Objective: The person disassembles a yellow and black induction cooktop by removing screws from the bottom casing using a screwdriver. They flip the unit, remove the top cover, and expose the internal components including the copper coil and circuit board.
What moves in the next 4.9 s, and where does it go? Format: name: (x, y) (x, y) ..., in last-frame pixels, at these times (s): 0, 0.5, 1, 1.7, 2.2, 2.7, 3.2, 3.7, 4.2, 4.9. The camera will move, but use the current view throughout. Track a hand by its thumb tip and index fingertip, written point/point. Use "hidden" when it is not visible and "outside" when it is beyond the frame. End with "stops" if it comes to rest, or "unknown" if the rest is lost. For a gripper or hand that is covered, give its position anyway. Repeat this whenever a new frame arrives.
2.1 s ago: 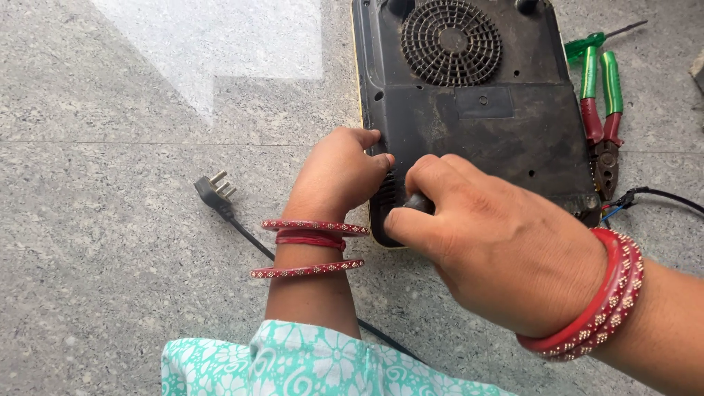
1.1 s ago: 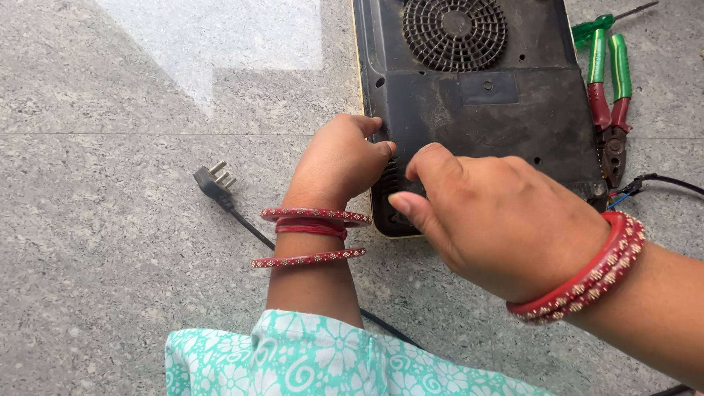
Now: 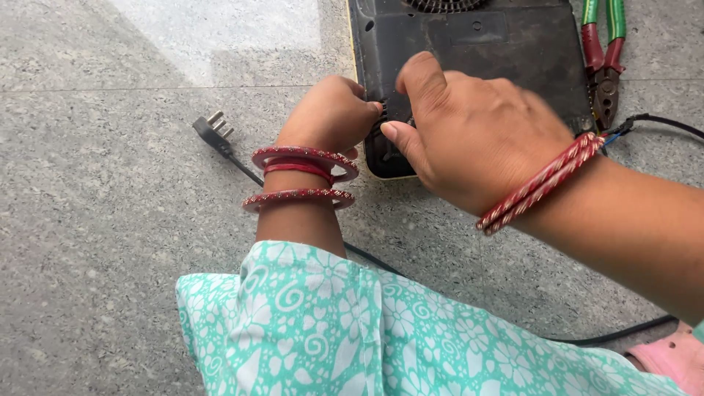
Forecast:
black-handled screwdriver: (409, 128) (402, 138) (407, 108) (399, 137) (405, 110) (393, 148) (393, 136) (390, 137) (394, 138) (392, 146)
left hand: (380, 108)/(363, 109) (377, 112)/(367, 122) (381, 113)/(365, 123) (374, 114)/(366, 127) (380, 111)/(367, 122) (378, 109)/(365, 124) (384, 103)/(364, 132) (377, 113)/(365, 129) (373, 114)/(361, 127) (376, 110)/(363, 120)
right hand: (391, 128)/(423, 101) (403, 159)/(388, 109) (408, 158)/(391, 145) (391, 152)/(379, 109) (406, 149)/(397, 142) (396, 132)/(437, 124) (379, 148)/(389, 112) (393, 152)/(383, 126) (391, 145)/(378, 112) (398, 145)/(418, 129)

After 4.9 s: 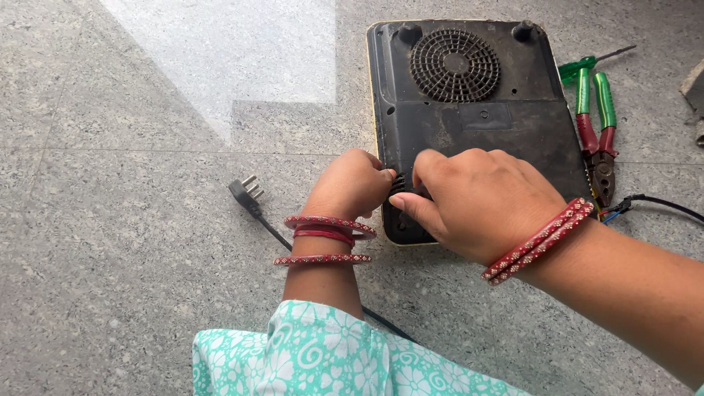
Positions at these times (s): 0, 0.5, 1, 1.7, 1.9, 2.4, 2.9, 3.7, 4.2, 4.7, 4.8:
black and yellow induction cooktop: (475, 120) (478, 118) (478, 117) (473, 129) (478, 135) (481, 133) (478, 127) (498, 129) (512, 123) (549, 129) (556, 134)
black-handled screwdriver: (409, 210) (411, 209) (406, 185) (550, 145) (597, 123) (593, 119) (589, 115) (626, 119) (657, 104) outside outside
left hand: (394, 174)/(381, 180) (395, 173)/(383, 178) (393, 177)/(384, 188) (385, 151)/(365, 140) (389, 134)/(361, 117) (393, 114)/(372, 105) (396, 117)/(359, 111) (414, 110)/(400, 108) (410, 111)/(398, 113) (438, 125)/(430, 121) (447, 134)/(422, 129)
right hand: (415, 210)/(433, 196) (417, 212)/(418, 192) (405, 202)/(402, 186) (559, 114)/(540, 97) (568, 132)/(578, 129) (546, 115)/(580, 128) (537, 122)/(556, 127) (568, 134)/(593, 118) (587, 123)/(631, 108) (633, 116)/(680, 90) (641, 117)/(688, 91)

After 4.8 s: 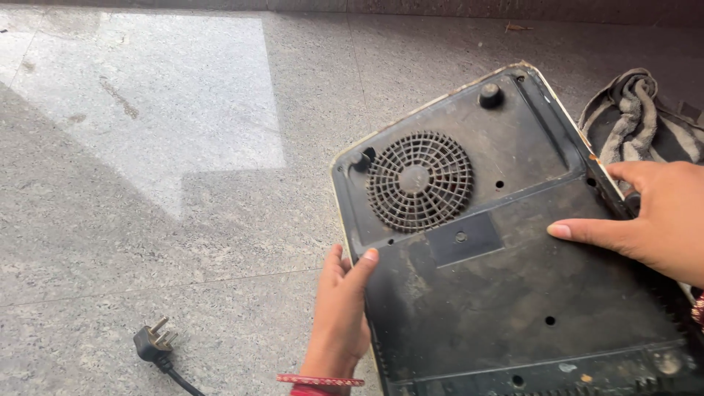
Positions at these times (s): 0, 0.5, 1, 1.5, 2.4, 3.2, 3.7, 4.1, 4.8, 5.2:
black and yellow induction cooktop: (479, 246) (500, 250) (509, 247) (498, 247) (475, 267) (483, 277) (458, 269) (470, 273) (485, 289) (467, 284)
black-handled screwdriver: (634, 205) hidden hidden hidden (572, 201) (543, 192) (550, 243) (560, 311) (505, 334) (386, 296)
left hand: (369, 254)/(348, 241) (399, 267)/(356, 247) (402, 269)/(352, 248) (384, 263)/(336, 243) (352, 281)/(339, 295) (332, 308)/(361, 321) (349, 310)/(368, 328) (316, 294)/(284, 316) (276, 244)/(293, 241) (275, 237)/(304, 257)
right hand: (552, 229)/(586, 199) (575, 232)/(600, 188) (570, 227)/(585, 192) (562, 229)/(576, 196) (523, 226)/(535, 194) (495, 212)/(500, 177) (465, 194)/(474, 149) (541, 278)/(522, 247) (499, 280)/(487, 269) (387, 272)/(382, 251)

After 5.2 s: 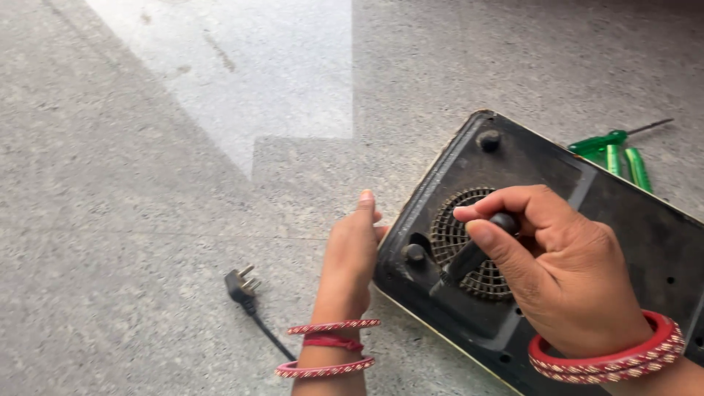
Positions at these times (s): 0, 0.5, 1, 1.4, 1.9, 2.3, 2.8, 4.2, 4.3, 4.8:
black and yellow induction cooktop: (548, 260) (551, 274) (552, 277) stops
black-handled screwdriver: (471, 255) (421, 279) (414, 291) (410, 295) (408, 299) (406, 291) (405, 293) (409, 289) (404, 292) (396, 300)
left hand: (364, 196)/(384, 217) (370, 192)/(387, 240) (379, 195)/(390, 242) (381, 197)/(391, 237) (382, 197)/(394, 241) (381, 198)/(390, 239) (383, 198)/(393, 241) (380, 194)/(394, 236) stops
right hand: (475, 234)/(470, 216) (403, 301)/(408, 259) (401, 310)/(405, 270) (397, 316)/(402, 279) (392, 317)/(397, 281) (394, 313)/(414, 285) (437, 318)/(418, 290) (433, 308)/(398, 252) (412, 308)/(399, 257) (405, 309)/(396, 292)

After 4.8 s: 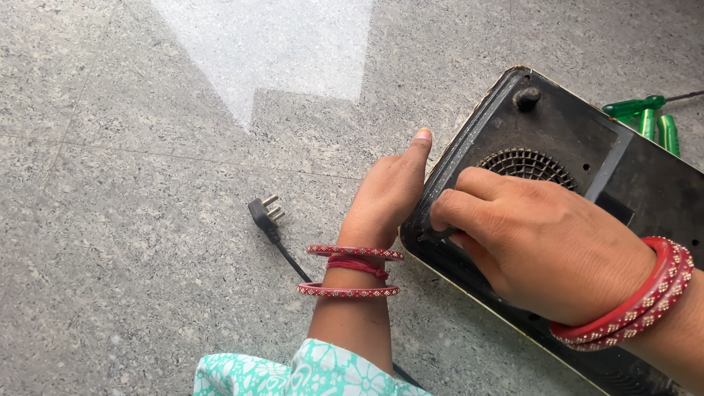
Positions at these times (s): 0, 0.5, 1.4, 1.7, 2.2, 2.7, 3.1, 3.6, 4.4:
black-handled screwdriver: (444, 231) (437, 234) (452, 229) (454, 230) (464, 231) (443, 232) (451, 227) (462, 221) hidden
right hand: (453, 239)/(444, 223) (447, 238)/(460, 226) (473, 242)/(462, 220) (478, 223)/(515, 213) (462, 247)/(452, 227) (460, 240)/(465, 228) (467, 222)/(491, 200) (468, 237)/(451, 207) (451, 251)/(441, 243)

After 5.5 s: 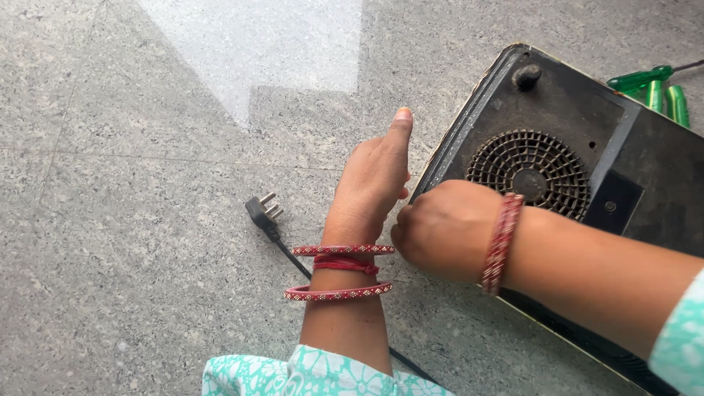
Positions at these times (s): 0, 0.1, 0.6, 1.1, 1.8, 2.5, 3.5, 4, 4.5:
black and yellow induction cooktop: (601, 211) (601, 211) (590, 218) (608, 229) (608, 226) stops
left hand: (403, 109)/(409, 172) (406, 112)/(412, 169) (398, 218)/(403, 216) (408, 218)/(407, 221) (407, 221)/(406, 222) (409, 220)/(407, 222) (421, 222)/(405, 224) (404, 220)/(406, 223) (418, 222)/(404, 224)
right hand: (413, 243)/(422, 239) (412, 229)/(413, 219) (486, 204)/(503, 208) (499, 215)/(508, 216) (502, 205)/(508, 210) (502, 203)/(508, 210) stops

